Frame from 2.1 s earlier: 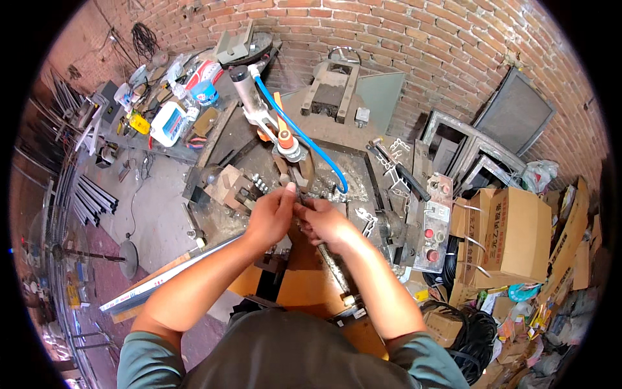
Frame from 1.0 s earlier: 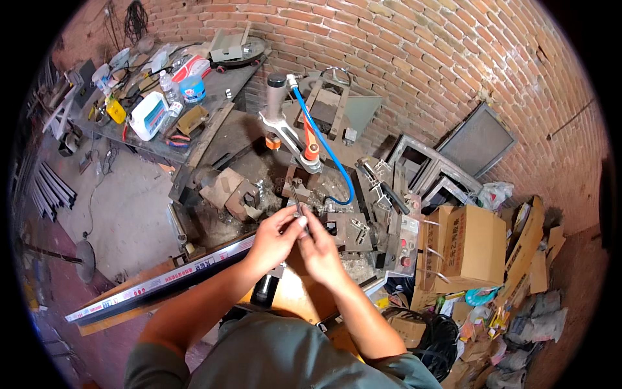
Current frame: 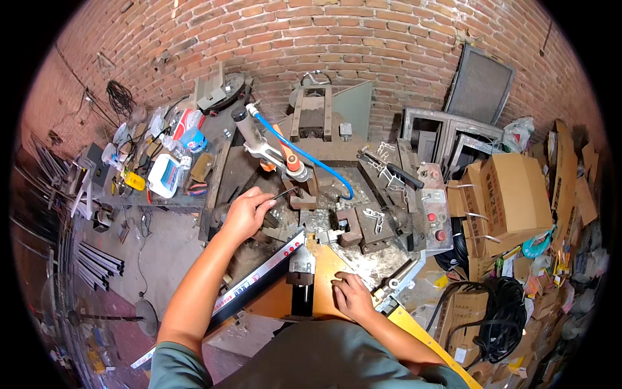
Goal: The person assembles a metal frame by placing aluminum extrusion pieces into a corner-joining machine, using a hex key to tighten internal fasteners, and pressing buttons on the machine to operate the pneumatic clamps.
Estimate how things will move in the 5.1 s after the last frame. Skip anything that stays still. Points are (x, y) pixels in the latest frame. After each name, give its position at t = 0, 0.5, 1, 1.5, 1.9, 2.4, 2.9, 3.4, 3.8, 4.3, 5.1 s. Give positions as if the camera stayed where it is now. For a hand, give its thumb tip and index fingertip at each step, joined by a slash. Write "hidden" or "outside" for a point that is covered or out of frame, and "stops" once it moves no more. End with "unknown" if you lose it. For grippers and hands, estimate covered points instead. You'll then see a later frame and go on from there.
black L-shaped hex key: (283, 194) (283, 190) (284, 187) (290, 204) (314, 231) (335, 254) (330, 268) (334, 269) (333, 266) (332, 266) (327, 263)
long aluminum extrusion with white printed film: (229, 297) (229, 297) (229, 297) (229, 297) (229, 297) (229, 297) (217, 303) (218, 301) (216, 302) (218, 299) (225, 294)
left hand: (272, 203)/(271, 197) (271, 195)/(270, 189) (271, 187)/(274, 181) (292, 215)/(296, 221) (317, 219)/(321, 224) (322, 243)/(317, 235) (311, 222)/(300, 230) (311, 225)/(300, 232) (312, 225)/(302, 232) (305, 230)/(298, 228) (293, 254)/(271, 258)

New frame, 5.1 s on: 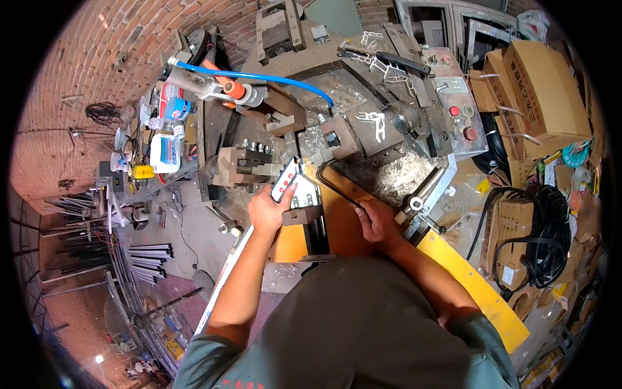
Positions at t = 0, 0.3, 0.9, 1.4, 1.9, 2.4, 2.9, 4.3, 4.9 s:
black L-shaped hex key: (335, 189) (333, 192) (334, 195) (334, 196) (335, 197) (335, 196) (333, 192) (330, 190) (333, 205)
right hand: (358, 210)/(357, 205) (355, 211)/(355, 206) (356, 214)/(357, 211) (356, 215)/(358, 211) (356, 215)/(358, 211) (356, 215)/(358, 210) (351, 211)/(351, 207) (350, 207)/(350, 209) (354, 222)/(359, 221)

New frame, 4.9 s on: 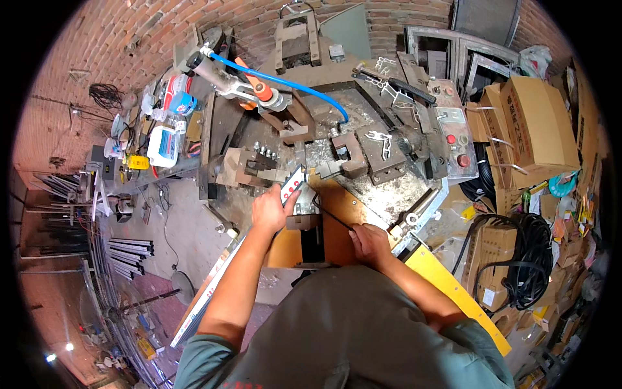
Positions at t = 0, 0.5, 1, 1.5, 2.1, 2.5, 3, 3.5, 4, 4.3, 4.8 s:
black L-shaped hex key: (331, 216) (330, 214) (327, 191) (325, 187) (333, 174) (316, 167) (314, 152) (314, 162) (308, 164) (316, 180) (307, 157)
left hand: (297, 193)/(279, 197) (297, 192)/(277, 197) (282, 215)/(264, 219) (287, 215)/(268, 217) (289, 213)/(271, 214) stops
right hand: (350, 233)/(355, 233) (349, 231)/(355, 234) (341, 203)/(334, 213) (334, 199)/(327, 209) (357, 176)/(358, 173) (334, 154)/(332, 151) (330, 143)/(324, 142) (329, 149)/(322, 150) (325, 151)/(315, 152) (320, 162)/(319, 163) (320, 160)/(316, 158)

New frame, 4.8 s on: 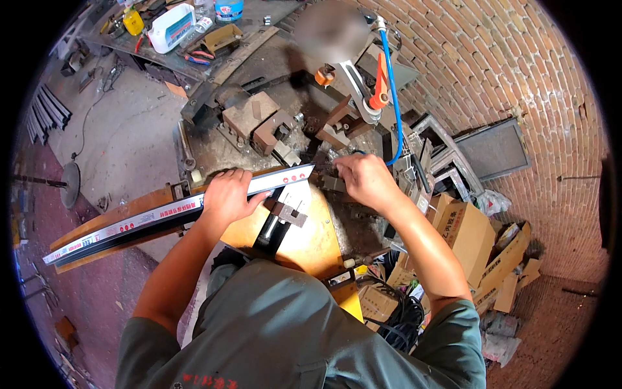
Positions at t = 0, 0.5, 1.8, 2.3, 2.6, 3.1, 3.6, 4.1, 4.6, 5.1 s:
black L-shaped hex key: (331, 163) (333, 170) (309, 240) (294, 236) (291, 237) (289, 240) (287, 241) (289, 240) (301, 234) (309, 239)
long aluminum extrusion with white printed film: (175, 209) (174, 208) (177, 207) (189, 201) (202, 198) (211, 197) (217, 196) (209, 200) (191, 205) (178, 210)
left hand: (265, 193)/(245, 182) (265, 193)/(245, 181) (262, 190)/(238, 181) (281, 182)/(255, 174) (275, 183)/(248, 177) (267, 184)/(242, 179) (270, 186)/(245, 180) (274, 185)/(250, 178) (317, 163)/(301, 151) (318, 160)/(297, 161)
right hand: (343, 176)/(337, 170) (345, 169)/(339, 162) (320, 263)/(321, 257) (302, 259)/(307, 254) (300, 258)/(306, 255) (300, 260)/(304, 255) (300, 262)/(304, 256) (301, 260)/(306, 257) (310, 256)/(314, 255) (318, 261)/(319, 260)

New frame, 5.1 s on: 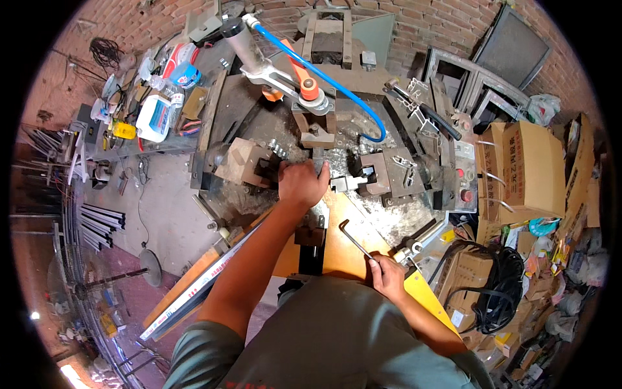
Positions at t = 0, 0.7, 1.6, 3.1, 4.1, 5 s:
black L-shaped hex key: (355, 242) (342, 181) (352, 200) (352, 254) (336, 250) (350, 238)
long aluminum extrusion with white printed film: (221, 265) (219, 267) (222, 264) (235, 253) (242, 240) (226, 254)
left hand: (326, 165)/(310, 174) (328, 166)/(311, 171) (327, 168)/(311, 174) (290, 205)/(278, 197) (293, 211)/(276, 212) (315, 182)/(300, 173)
right hand: (371, 261)/(373, 260) (353, 201)/(352, 204) (363, 228)/(362, 232) (369, 272)/(370, 265) (354, 268)/(356, 261) (364, 256)/(365, 250)

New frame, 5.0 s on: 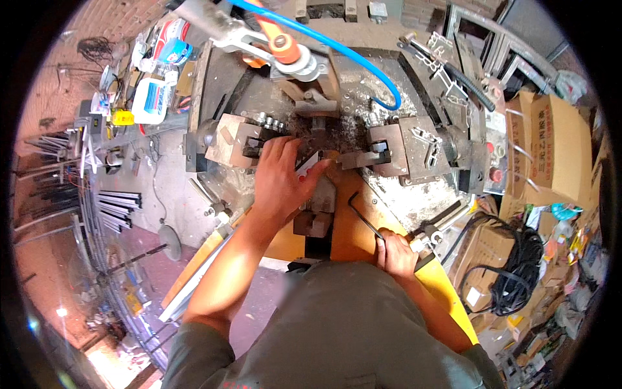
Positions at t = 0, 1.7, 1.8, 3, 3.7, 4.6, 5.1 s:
black L-shaped hex key: (363, 218) (356, 99) (355, 96) (290, 157) (343, 94) (317, 134) (282, 127)
left hand: (319, 159)/(301, 149) (336, 145)/(320, 150) (336, 145)/(320, 150) (332, 149)/(324, 148) (333, 145)/(316, 152) (328, 157)/(318, 149) (336, 146)/(317, 143)
right hand: (379, 239)/(380, 232) (385, 109)/(391, 128) (385, 105)/(394, 122) (299, 173)/(301, 169) (372, 101)/(383, 104) (308, 153)/(302, 172) (267, 155)/(259, 167)

